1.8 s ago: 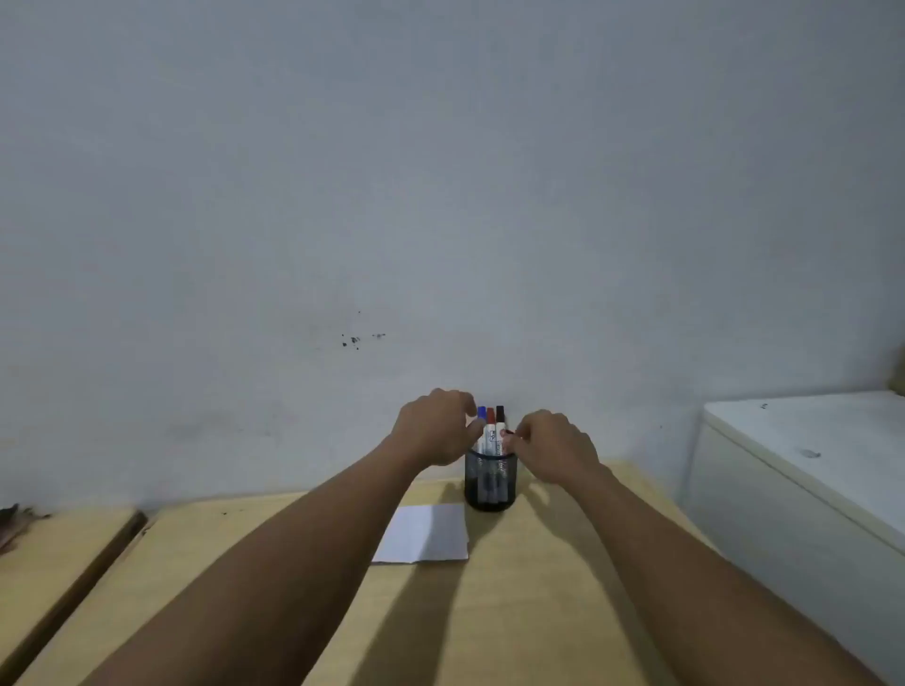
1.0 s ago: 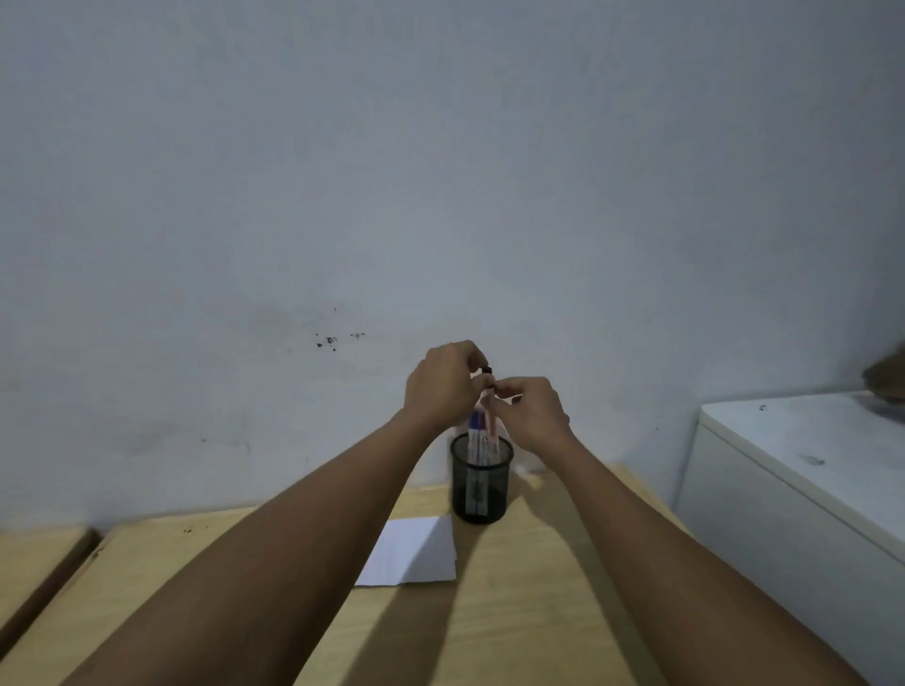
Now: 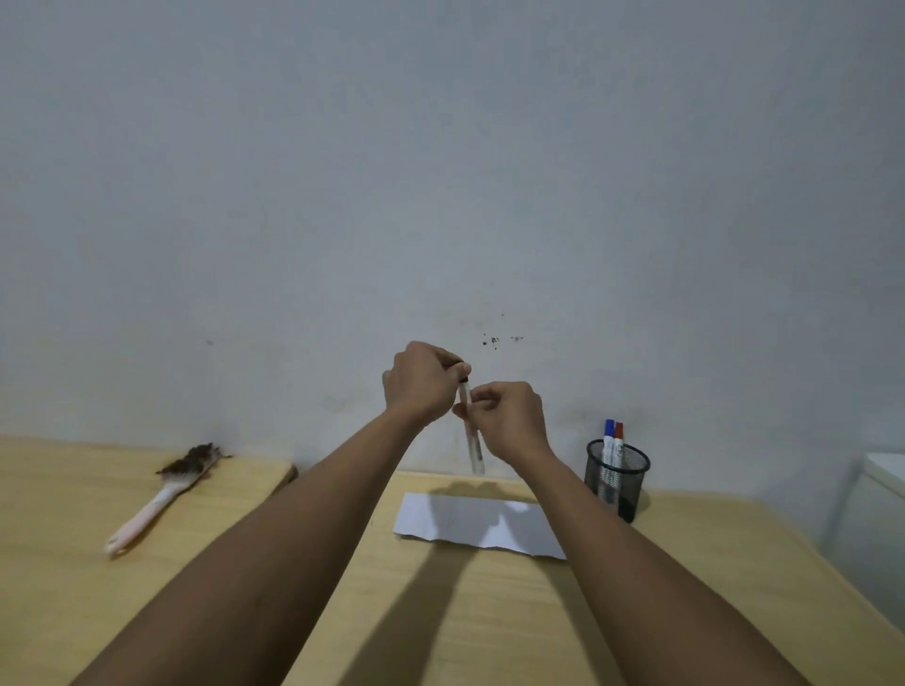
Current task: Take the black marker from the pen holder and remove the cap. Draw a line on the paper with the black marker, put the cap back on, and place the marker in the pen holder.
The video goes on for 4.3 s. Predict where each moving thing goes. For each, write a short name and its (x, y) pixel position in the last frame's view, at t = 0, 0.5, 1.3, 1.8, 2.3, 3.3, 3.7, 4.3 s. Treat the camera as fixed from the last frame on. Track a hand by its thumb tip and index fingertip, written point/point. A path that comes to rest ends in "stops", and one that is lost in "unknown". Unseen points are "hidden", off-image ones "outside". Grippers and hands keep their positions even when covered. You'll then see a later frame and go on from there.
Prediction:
black marker: (470, 423) (470, 459) (450, 460) (485, 473) (478, 484) (476, 486) (500, 446) (545, 427)
black marker cap: (462, 376) (431, 423) (392, 481) (392, 481) (392, 481) (392, 481) (391, 480) (480, 453)
left hand: (462, 363)/(467, 370) (423, 421)/(420, 424) (399, 511)/(408, 502) (447, 541)/(443, 545) (444, 545)/(443, 534) (446, 548)/(438, 537) (408, 473)/(385, 460) (479, 460)/(476, 454)
right hand: (465, 407)/(463, 410) (455, 444)/(465, 443) (457, 446)/(448, 434) (457, 490)/(462, 499) (449, 495)/(449, 502) (445, 501)/(448, 509) (468, 451)/(466, 466) (512, 426)/(505, 436)

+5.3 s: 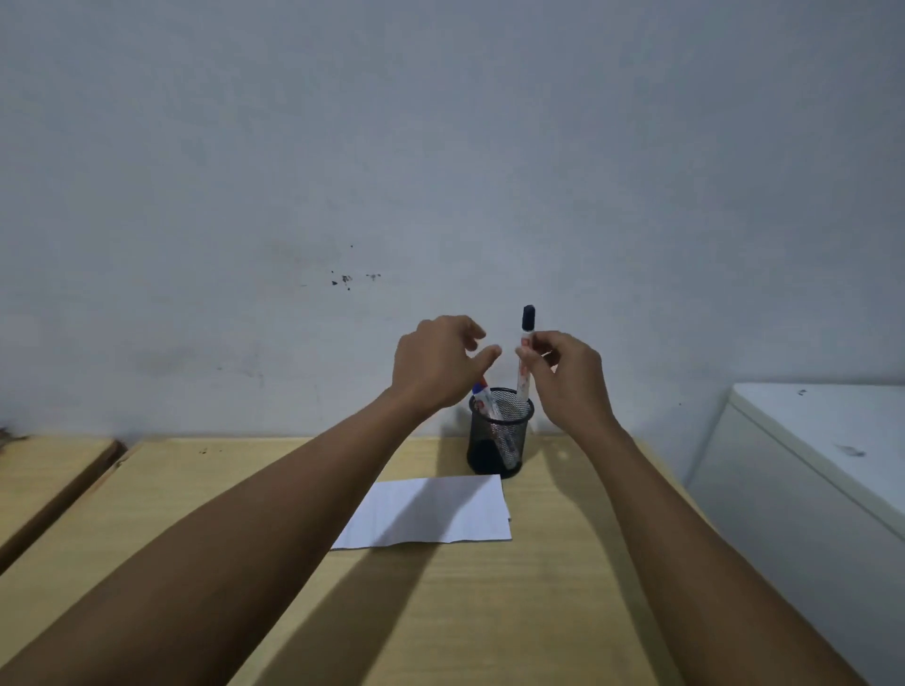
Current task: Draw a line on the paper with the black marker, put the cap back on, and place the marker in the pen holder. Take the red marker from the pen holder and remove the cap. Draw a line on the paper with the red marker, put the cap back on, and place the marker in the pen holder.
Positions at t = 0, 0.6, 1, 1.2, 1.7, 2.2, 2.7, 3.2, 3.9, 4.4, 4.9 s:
black marker: (525, 362) (514, 401) (501, 410) stops
black marker cap: (529, 318) (514, 362) (491, 375) stops
red marker: hidden (497, 410) (498, 356) (473, 322) (398, 368) (353, 425) (355, 442) (331, 452) (327, 460) (348, 416) (390, 382)
red marker cap: hidden (485, 370) (481, 313) (438, 300) (342, 355) (293, 424) (256, 477) (256, 481) (256, 481) (259, 479) (324, 416)
left hand: (502, 343)/(480, 334) (500, 368)/(491, 365) (495, 309)/(488, 309) (441, 285)/(438, 288) (343, 344)/(348, 357) (267, 423)/(261, 423) (262, 477)/(252, 451) (277, 529)/(290, 521) (277, 533)/(287, 529) (266, 477)/(256, 453) (321, 419)/(327, 406)
right hand: (525, 345)/(524, 341) (514, 383)/(512, 346) (525, 351)/(526, 337) (503, 333)/(497, 336) (359, 353)/(364, 351) (319, 434)/(324, 412) (319, 450)/(329, 449) (301, 461)/(300, 480) (293, 474)/(298, 495) (314, 423)/(311, 443) (356, 382)/(345, 404)

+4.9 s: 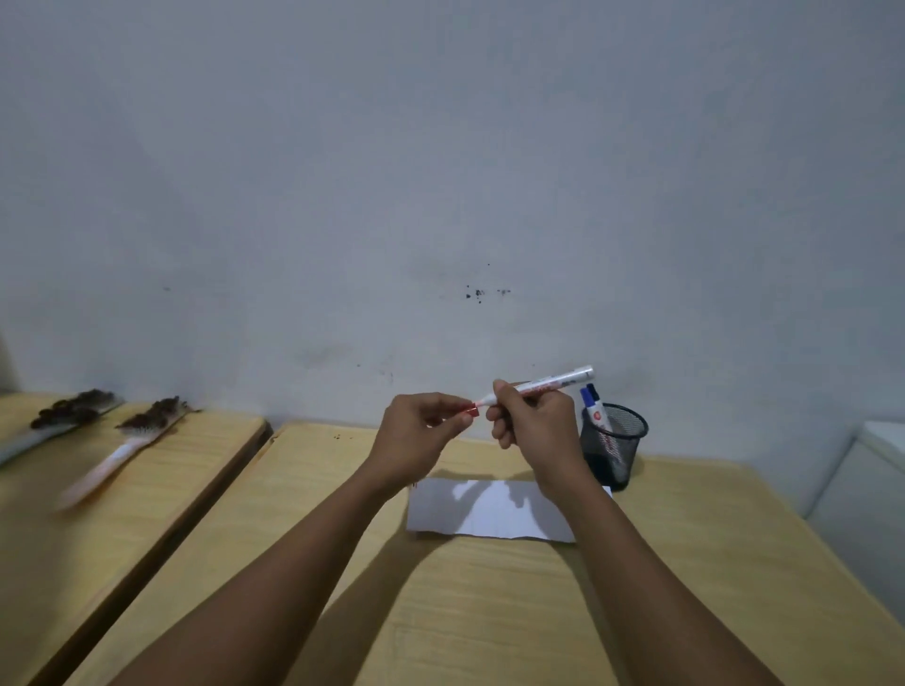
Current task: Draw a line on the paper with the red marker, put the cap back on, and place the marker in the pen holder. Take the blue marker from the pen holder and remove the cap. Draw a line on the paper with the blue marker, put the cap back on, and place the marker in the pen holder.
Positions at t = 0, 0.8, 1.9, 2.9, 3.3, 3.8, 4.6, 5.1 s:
red marker: (534, 386) (684, 370) (622, 413) (617, 428) stops
red marker cap: (471, 412) (622, 372) (624, 378) (616, 390) stops
blue marker: (604, 430) (604, 430) (601, 423) (559, 355) (509, 378) (508, 430) (462, 446) (464, 453)
blue marker cap: (587, 397) (587, 397) (600, 388) (500, 344) (450, 366) (400, 434) (397, 454) (397, 454)
left hand: (470, 414)/(473, 403) (622, 378)/(620, 358) (608, 386)/(602, 379) (498, 337)/(497, 335) (442, 352)/(446, 357) (405, 429)/(406, 418) (416, 491)/(399, 469) (416, 496)/(417, 489)
right hand: (501, 384)/(490, 403) (656, 353)/(639, 390) (620, 394)/(623, 364) (541, 341)/(538, 341) (485, 375)/(487, 369) (480, 435)/(488, 425) (429, 460)/(429, 465) (427, 465)/(430, 474)

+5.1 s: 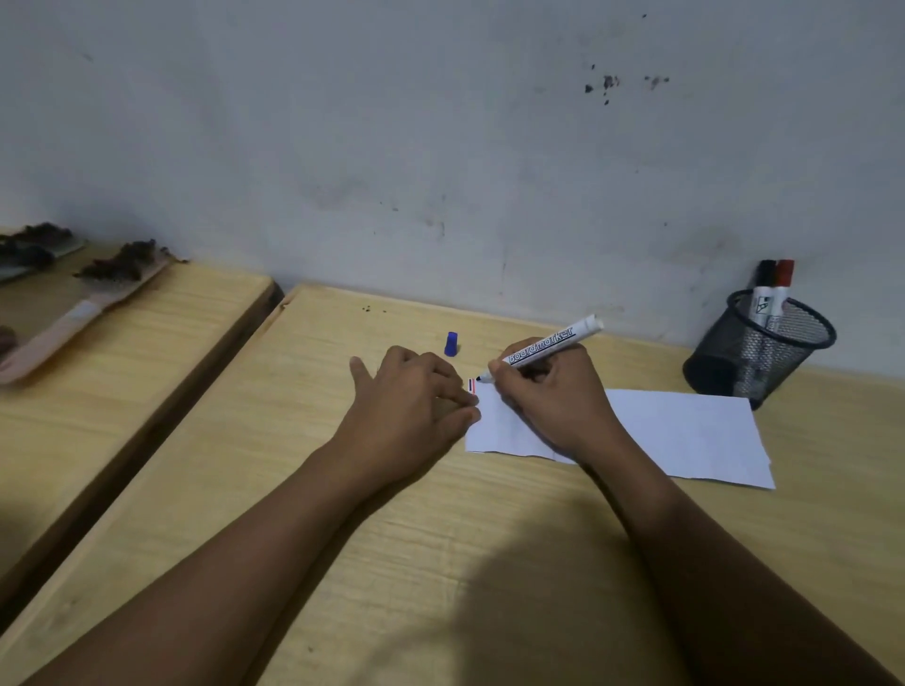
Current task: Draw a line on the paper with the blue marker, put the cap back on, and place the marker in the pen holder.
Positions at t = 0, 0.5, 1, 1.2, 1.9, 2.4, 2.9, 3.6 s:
blue marker: (542, 348) (539, 350) (566, 332) (603, 296) outside outside outside (831, 284)
blue marker cap: (451, 342) (451, 342) (451, 342) (452, 338) (763, 247) outside outside (853, 225)
left hand: (477, 404)/(477, 392) (480, 405)/(473, 395) (479, 404)/(457, 363) (477, 336)/(443, 303) (750, 252)/(756, 229) outside outside (799, 373)/(758, 287)
right hand: (493, 362)/(497, 375) (488, 368)/(493, 383) (514, 344)/(514, 355) (544, 307)/(543, 318) (831, 225)/(789, 248) outside outside (828, 271)/(863, 199)

